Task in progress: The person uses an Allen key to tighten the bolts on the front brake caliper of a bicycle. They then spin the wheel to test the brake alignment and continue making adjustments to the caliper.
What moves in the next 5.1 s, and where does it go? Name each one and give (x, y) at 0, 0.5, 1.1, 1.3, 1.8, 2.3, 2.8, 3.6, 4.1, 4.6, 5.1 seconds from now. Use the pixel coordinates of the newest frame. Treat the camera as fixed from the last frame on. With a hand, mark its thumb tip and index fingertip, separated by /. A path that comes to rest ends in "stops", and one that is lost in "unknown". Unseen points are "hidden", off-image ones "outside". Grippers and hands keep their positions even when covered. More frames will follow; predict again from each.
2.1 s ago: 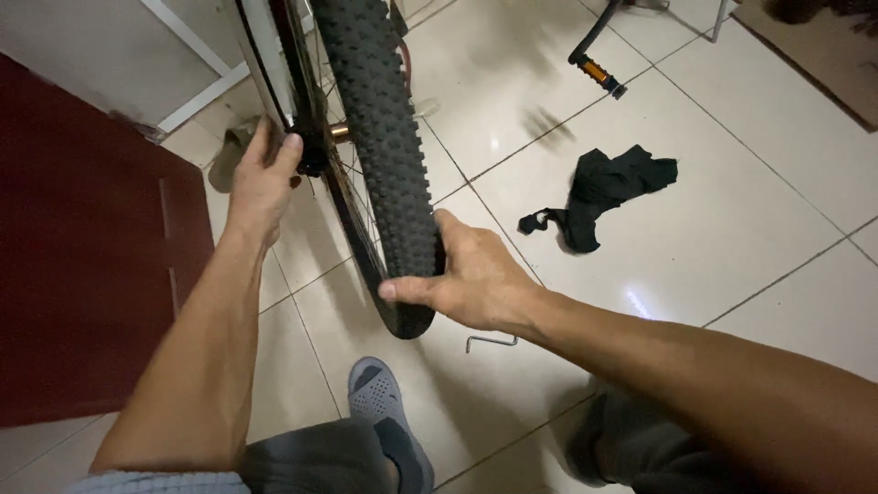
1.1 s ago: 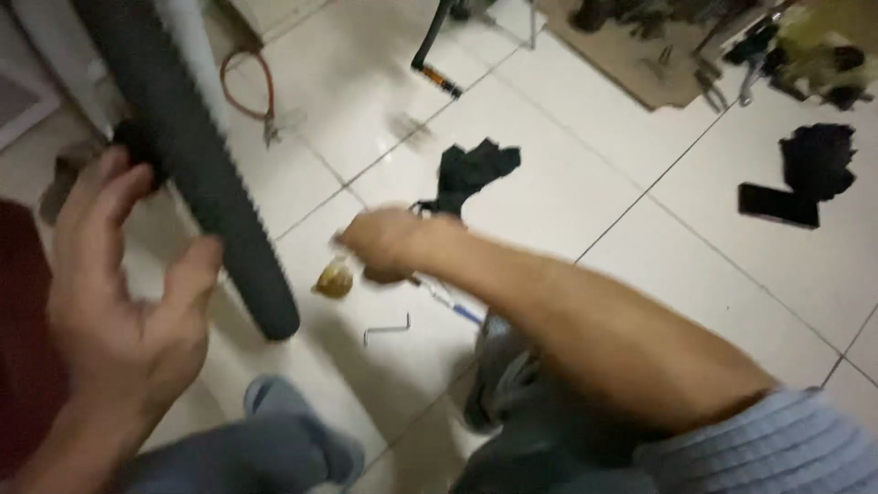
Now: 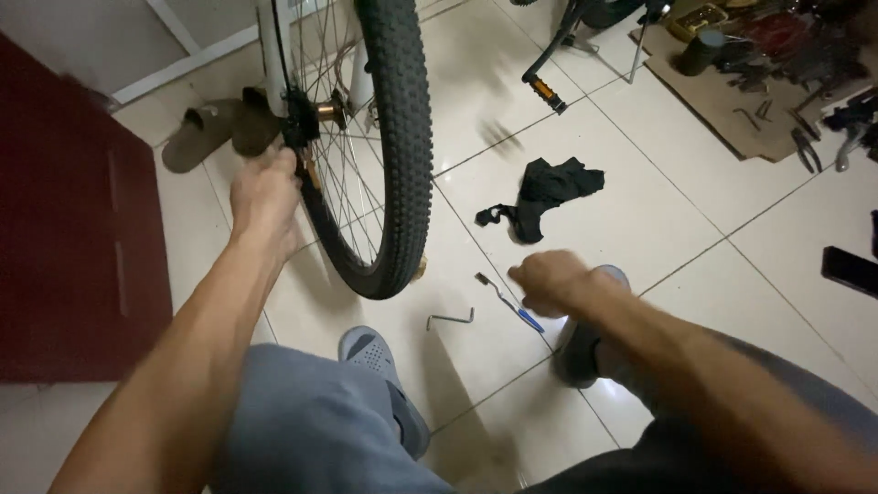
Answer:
silver Z-shaped Allen key: (450, 320) (452, 316) (451, 324) (448, 340) (361, 327) (320, 247) (333, 205) (337, 156) (341, 154) (535, 140) (516, 125)
left hand: (294, 145)/(290, 154) (317, 167)/(301, 177) (325, 170)/(328, 179) (320, 173)/(318, 182) (338, 222)/(330, 243) (326, 198)/(330, 196) (334, 148)/(334, 156) (325, 127)/(302, 124) (319, 148)/(284, 138) (285, 94)/(277, 119) (282, 57)/(264, 82)
right hand: (524, 304)/(520, 281) (476, 349)/(458, 328) (471, 335)/(462, 329) (480, 347)/(472, 338) (373, 338)/(376, 334) (331, 258)/(341, 255) (330, 212)/(319, 213) (339, 159)/(344, 149) (339, 162)/(351, 147) (486, 152)/(494, 140) (423, 226)/(422, 218)

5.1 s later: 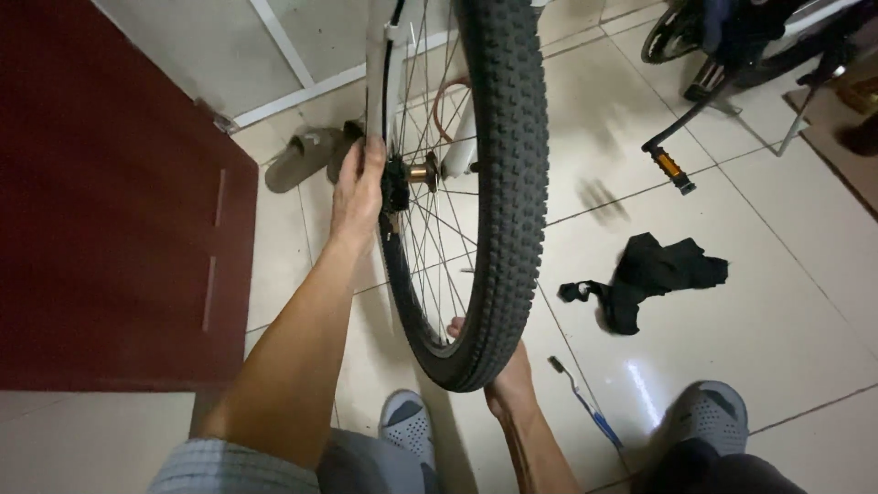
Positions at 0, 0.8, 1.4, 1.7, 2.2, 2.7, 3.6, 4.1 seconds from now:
bicycle front wheel with white fork: (446, 173) (451, 164) (450, 169) (451, 169) (462, 163) (458, 167) (453, 180) (454, 181)
silver Z-shaped Allen key: (634, 240) (605, 199) (612, 157) (610, 170) (566, 146) (573, 162) (414, 321) (411, 297)
left hand: (378, 136)/(358, 146) (378, 104)/(382, 116) (383, 87)/(399, 129) (386, 76)/(405, 123) (394, 62)/(413, 107) (389, 89)/(404, 113) (384, 202)/(377, 207) (398, 215)/(386, 227)
right hand: (499, 318)/(500, 309) (594, 238)/(574, 249) (589, 210)/(592, 221) (578, 222)/(587, 235) (569, 204)/(574, 214) (569, 216)/(579, 214) (414, 350)/(408, 363) (408, 323)/(402, 339)

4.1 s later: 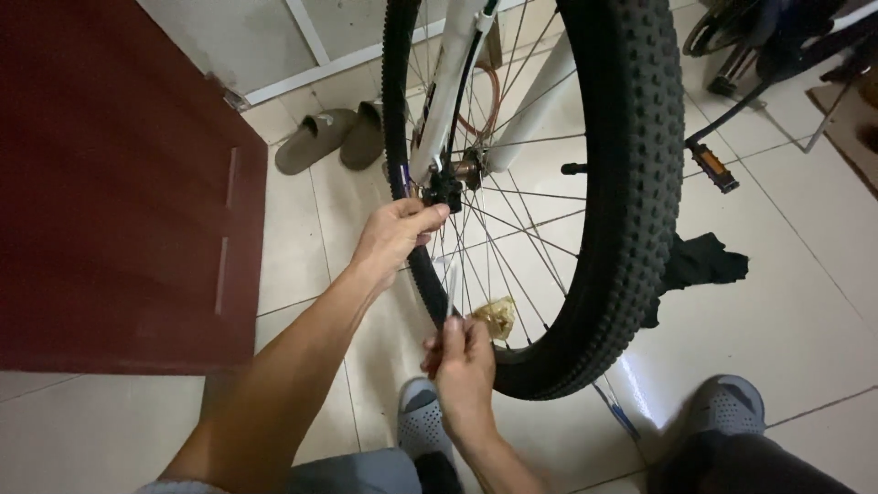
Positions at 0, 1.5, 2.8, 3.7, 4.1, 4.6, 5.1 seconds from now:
silver Z-shaped Allen key: (451, 292) (483, 428) (483, 428) (483, 428) (480, 411) (480, 422) (480, 422)
left hand: (447, 209)/(434, 221) (450, 226)/(425, 209) (445, 226)/(426, 198) (459, 214)/(446, 192) (462, 216)/(446, 191) (456, 219)/(439, 195) (449, 90)/(447, 84)
right hand: (452, 320)/(445, 336) (538, 388)/(533, 384) (535, 436)/(541, 435) (501, 415)/(498, 414) (498, 434)/(492, 407) (514, 400)/(514, 403) (558, 327)/(604, 290)

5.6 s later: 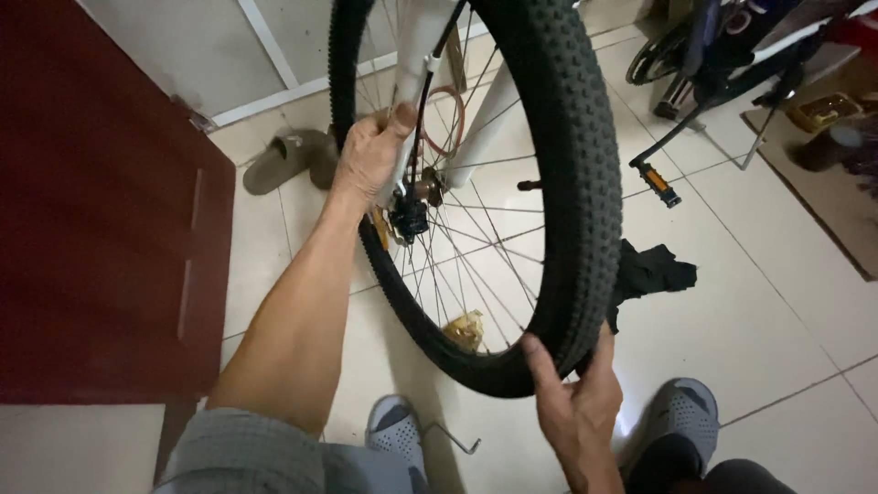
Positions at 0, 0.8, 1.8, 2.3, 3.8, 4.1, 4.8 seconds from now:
bicycle front wheel with white fork: (453, 185) (460, 190) (461, 179) (452, 175) (446, 202) (444, 203) (456, 216)
small crumpled yellow plastic bag: (465, 331) (465, 331) (463, 325) (488, 312) hidden hidden hidden
left hand: (410, 114)/(399, 147) (407, 141)/(407, 139) (414, 116)/(411, 153) (407, 115)/(415, 147) (380, 201)/(380, 205) (379, 207)/(386, 204) (411, 200)/(394, 187)
right hand: (531, 344)/(585, 310) (521, 394)/(536, 377) (475, 331)/(478, 332) (505, 296)/(505, 285) (468, 356)/(509, 307) (473, 380)/(521, 295) (488, 372)/(517, 330)

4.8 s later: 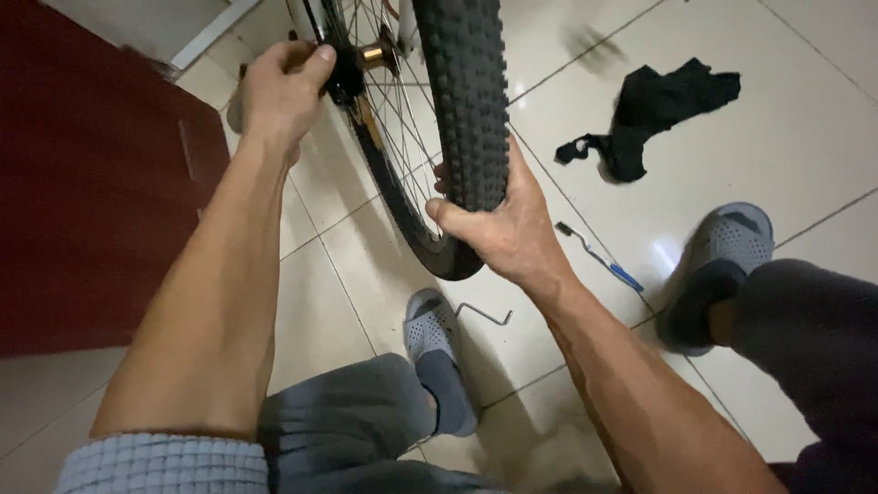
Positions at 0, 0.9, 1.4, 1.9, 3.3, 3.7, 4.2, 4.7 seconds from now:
bicycle front wheel with white fork: (398, 66) (378, 32) (345, 46) (322, 74) (262, 75) (269, 78) (283, 67) (296, 17)
left hand: (325, 48)/(312, 45) outside outside outside outside/(322, 14) outside outside outside
right hand: (430, 203)/(457, 153) (483, 177)/(537, 96) (512, 142)/(553, 86) (538, 95)/(572, 38) (397, 133)/(404, 131) (392, 132)/(398, 134) (483, 310)/(494, 300) (509, 326)/(493, 291)

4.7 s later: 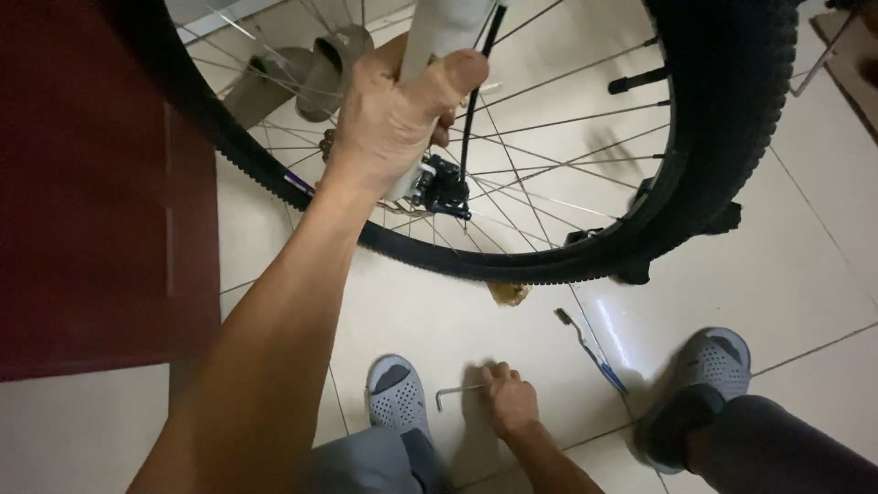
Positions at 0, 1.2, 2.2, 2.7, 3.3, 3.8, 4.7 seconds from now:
bicycle front wheel with white fork: (425, 130) (416, 159) (431, 162) (430, 161) (428, 179) (425, 191) (437, 197)
silver Z-shaped Allen key: (464, 390) (459, 293) (473, 271) (462, 318) (475, 266) (460, 271) (496, 278)
left hand: (476, 66)/(447, 105) (514, 100)/(493, 83) (528, 103)/(500, 90) (531, 102)/(503, 91) (543, 118)/(496, 95) (549, 131)/(498, 130) (533, 134)/(500, 122)
right hand: (494, 413)/(484, 371) (480, 305)/(465, 306) (502, 281)/(482, 270) (465, 320)/(454, 321) (475, 266)/(471, 268) (467, 265)/(463, 270) (517, 245)/(508, 240)

